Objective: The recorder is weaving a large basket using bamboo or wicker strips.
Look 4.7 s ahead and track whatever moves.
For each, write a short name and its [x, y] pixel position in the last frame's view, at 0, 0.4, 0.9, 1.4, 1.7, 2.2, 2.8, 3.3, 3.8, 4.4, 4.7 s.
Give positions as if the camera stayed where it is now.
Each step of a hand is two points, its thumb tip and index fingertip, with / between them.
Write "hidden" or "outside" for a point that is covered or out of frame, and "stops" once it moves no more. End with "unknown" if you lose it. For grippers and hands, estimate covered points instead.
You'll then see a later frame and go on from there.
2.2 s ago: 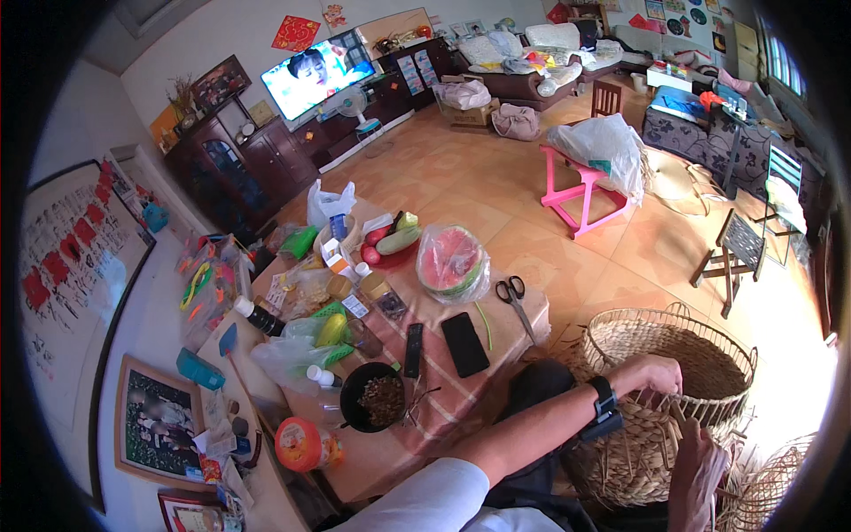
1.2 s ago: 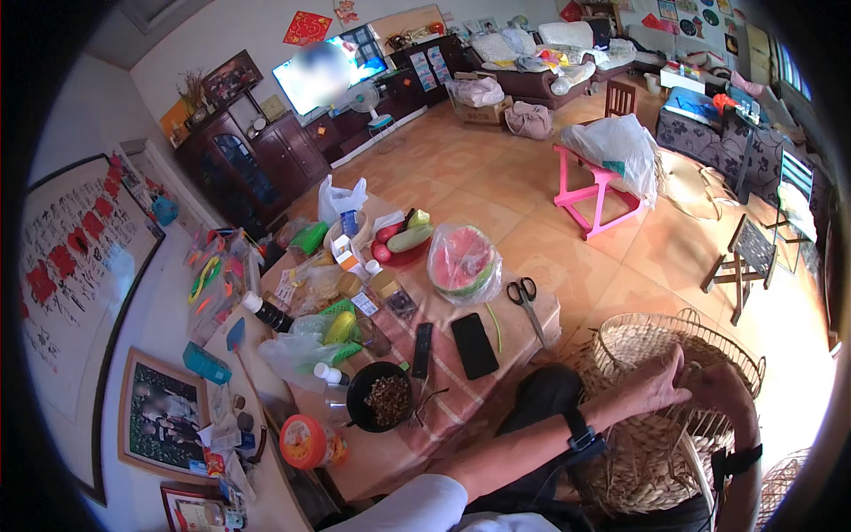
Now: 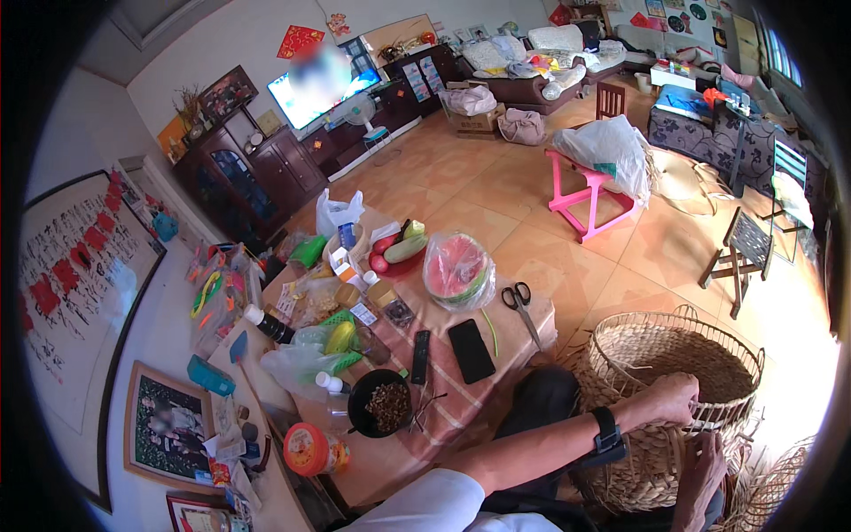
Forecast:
straw weaving strands: [697, 428] [693, 424] [692, 424] [688, 419] [686, 413] [689, 412] [685, 461] [692, 436] [707, 433] [684, 447] [687, 439]
left hand: [681, 420]/[681, 405] [675, 428]/[679, 420] [672, 428]/[686, 424] [668, 422]/[683, 415] [673, 420]/[683, 406] [675, 419]/[684, 403] [679, 425]/[685, 416] [670, 416]/[672, 411] [666, 415]/[672, 408] [666, 420]/[669, 414] [676, 423]/[681, 417]
right hand: [695, 446]/[700, 443] [688, 443]/[697, 429] [684, 444]/[696, 427] [685, 441]/[693, 427] [679, 439]/[687, 434] [673, 448]/[686, 438] [705, 486]/[707, 471] [720, 443]/[724, 438] [709, 471]/[730, 455] [679, 468]/[687, 459] [694, 459]/[698, 451]

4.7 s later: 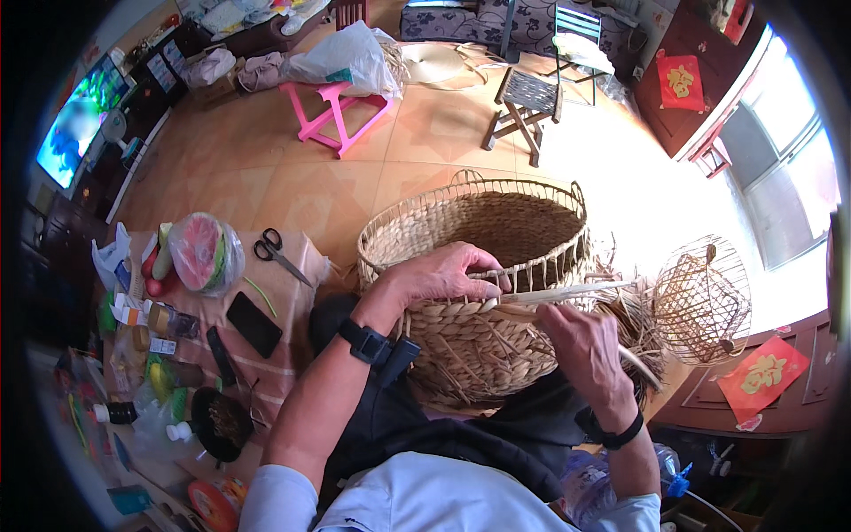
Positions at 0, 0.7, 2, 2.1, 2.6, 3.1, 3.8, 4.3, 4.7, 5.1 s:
straw weaving strands: [524, 309] [541, 267] [536, 274] [535, 282] [545, 274] [540, 271] [508, 253] [506, 258] stops
left hand: [498, 299]/[504, 288] [512, 283]/[521, 273] [513, 277]/[511, 274] [503, 276]/[506, 272] [507, 276]/[511, 271] [502, 274]/[518, 265] [463, 236]/[447, 229] [481, 267]/[471, 261] [485, 302]/[482, 275] [491, 295]/[484, 273]
right hand: [548, 325]/[546, 316] [541, 287]/[546, 288] [528, 285]/[541, 278] [540, 297]/[549, 285] [528, 286]/[532, 279] [526, 282]/[530, 276] [542, 269]/[550, 259] [541, 262]/[551, 261] [514, 257]/[530, 264] [508, 264]/[509, 262]

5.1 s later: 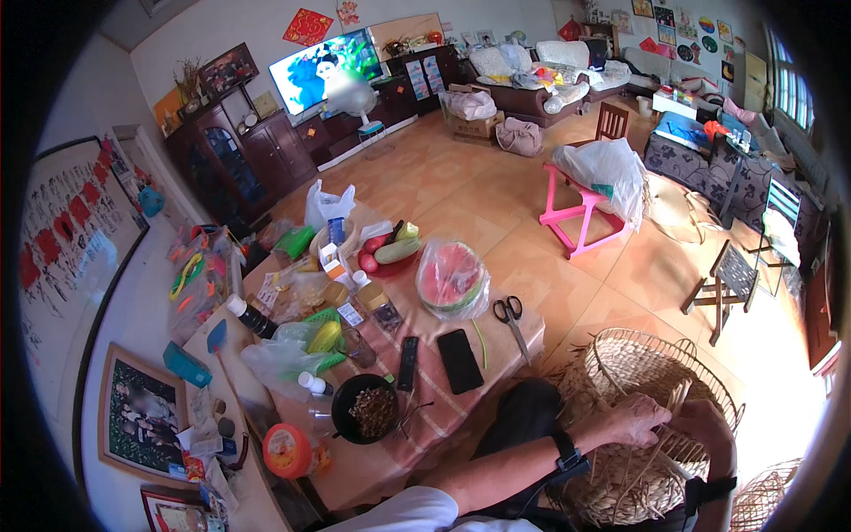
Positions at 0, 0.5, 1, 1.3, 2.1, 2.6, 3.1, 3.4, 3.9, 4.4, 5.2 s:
straw weaving strands: [669, 419] [669, 421] [669, 416] [673, 418] [689, 392] [705, 425] [697, 438] [694, 437] [684, 435] [664, 451] [669, 472]
left hand: [649, 441]/[654, 423] [652, 433]/[660, 419] [649, 432]/[656, 417] [652, 433]/[659, 417] [649, 433]/[658, 417] [657, 438]/[665, 422] [662, 442]/[669, 431] [657, 443]/[658, 439] [648, 445]/[658, 430] [654, 439]/[656, 432] [654, 438]/[646, 439]
right hand: [673, 423]/[672, 422] [669, 423]/[671, 422] [670, 414]/[671, 414] [689, 394]/[694, 397] [715, 387]/[713, 391] [746, 422]/[760, 397] [678, 457]/[680, 455] [664, 460]/[673, 445] [659, 455]/[664, 450] [669, 456]/[681, 453] [690, 502]/[697, 498]

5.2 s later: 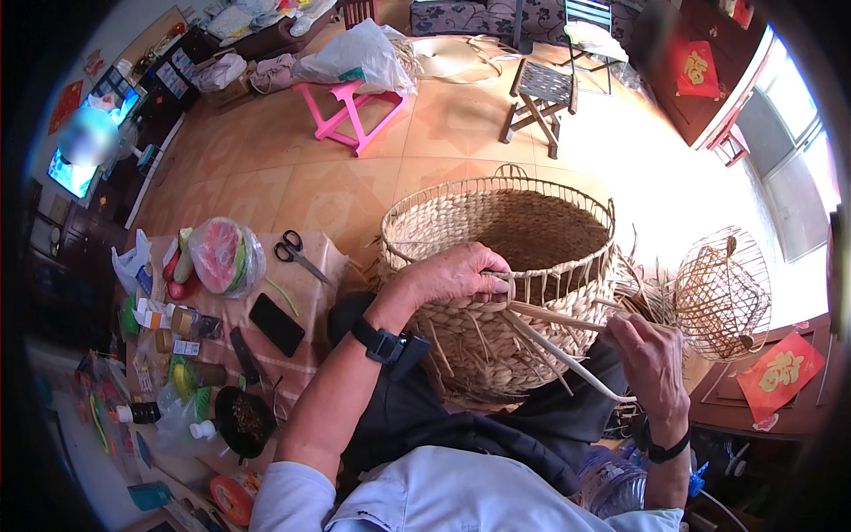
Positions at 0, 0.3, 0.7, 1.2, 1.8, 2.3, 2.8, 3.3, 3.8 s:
straw weaving strands: [556, 318] [558, 320] [549, 314] [548, 284] [554, 285] [549, 275] [559, 289] [552, 273] [541, 279]
left hand: [509, 290]/[503, 294] [511, 298]/[506, 291] [512, 296]/[506, 292] [527, 297]/[524, 292] [526, 287]/[526, 274] [531, 288]/[539, 269] [529, 284]/[529, 276] [537, 263]/[528, 263] [526, 240]/[521, 251]
right hand: [610, 339]/[615, 332] [602, 340]/[607, 331] [531, 346]/[544, 328] [554, 301]/[570, 300] [573, 294]/[586, 304] [542, 286]/[552, 293] [566, 305]/[576, 313] [545, 284]/[555, 293] [543, 283]/[547, 280]

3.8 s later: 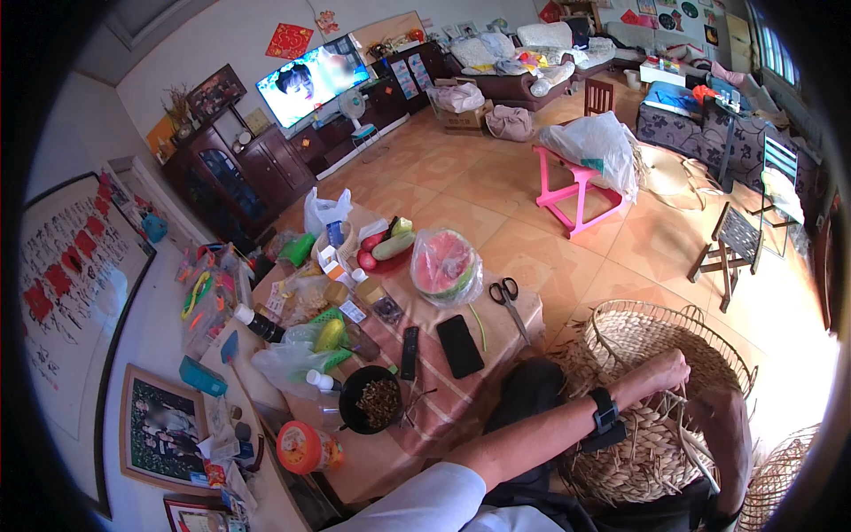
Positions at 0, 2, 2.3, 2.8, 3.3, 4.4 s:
straw weaving strands: [683, 412] [702, 411] [688, 424] [684, 419] [680, 412] [687, 446]
left hand: [686, 376]/[677, 384] [681, 412]/[681, 406] [671, 421]/[671, 420] [665, 423]/[669, 414] [668, 417]/[673, 408] [661, 419]/[661, 413]
right hand: [689, 414]/[691, 413] [711, 413]/[727, 393] [680, 445]/[692, 426] [672, 437]/[684, 418] [672, 422]/[679, 408] [712, 463]/[714, 477]

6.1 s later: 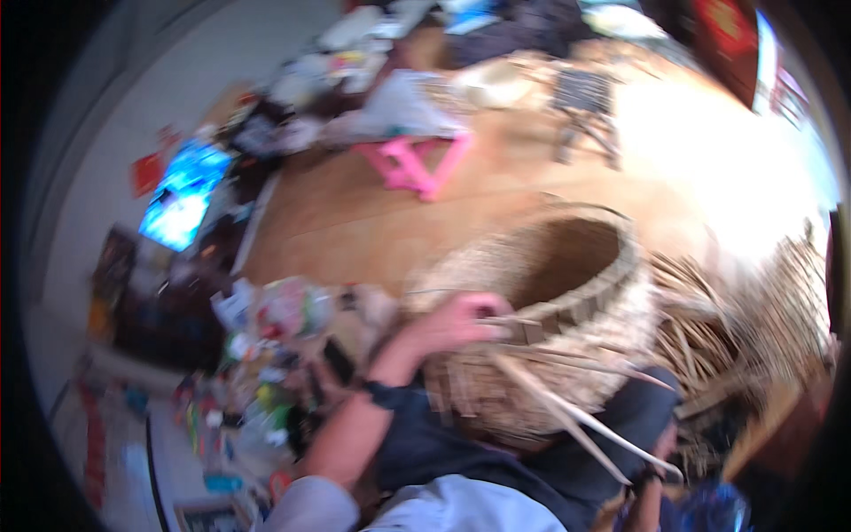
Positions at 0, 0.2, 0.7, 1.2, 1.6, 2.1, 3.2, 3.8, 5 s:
large woven basket: [532, 319] [511, 323] [504, 319] [499, 316] [505, 328] [507, 324] [507, 316] [510, 314] [498, 331]
straw weaving strands: [552, 379] [552, 359] [567, 346] [560, 338] [560, 354] [547, 329] [554, 334] [552, 345] [547, 355]
left hand: [492, 339]/[497, 324] [509, 332]/[509, 316] [527, 340]/[522, 317] [524, 334]/[530, 317] [518, 336]/[528, 322] [524, 331]/[530, 316] [533, 335]/[532, 313] [528, 342]/[525, 320] [512, 347]/[516, 330]
right hand: [650, 403]/[646, 400] [631, 361]/[627, 356] [669, 343]/[664, 332] [688, 325]/[684, 310] [595, 351]/[592, 338] [547, 343]/[553, 344] [582, 345]/[577, 327] [579, 355]/[575, 341] [514, 399]/[507, 385]

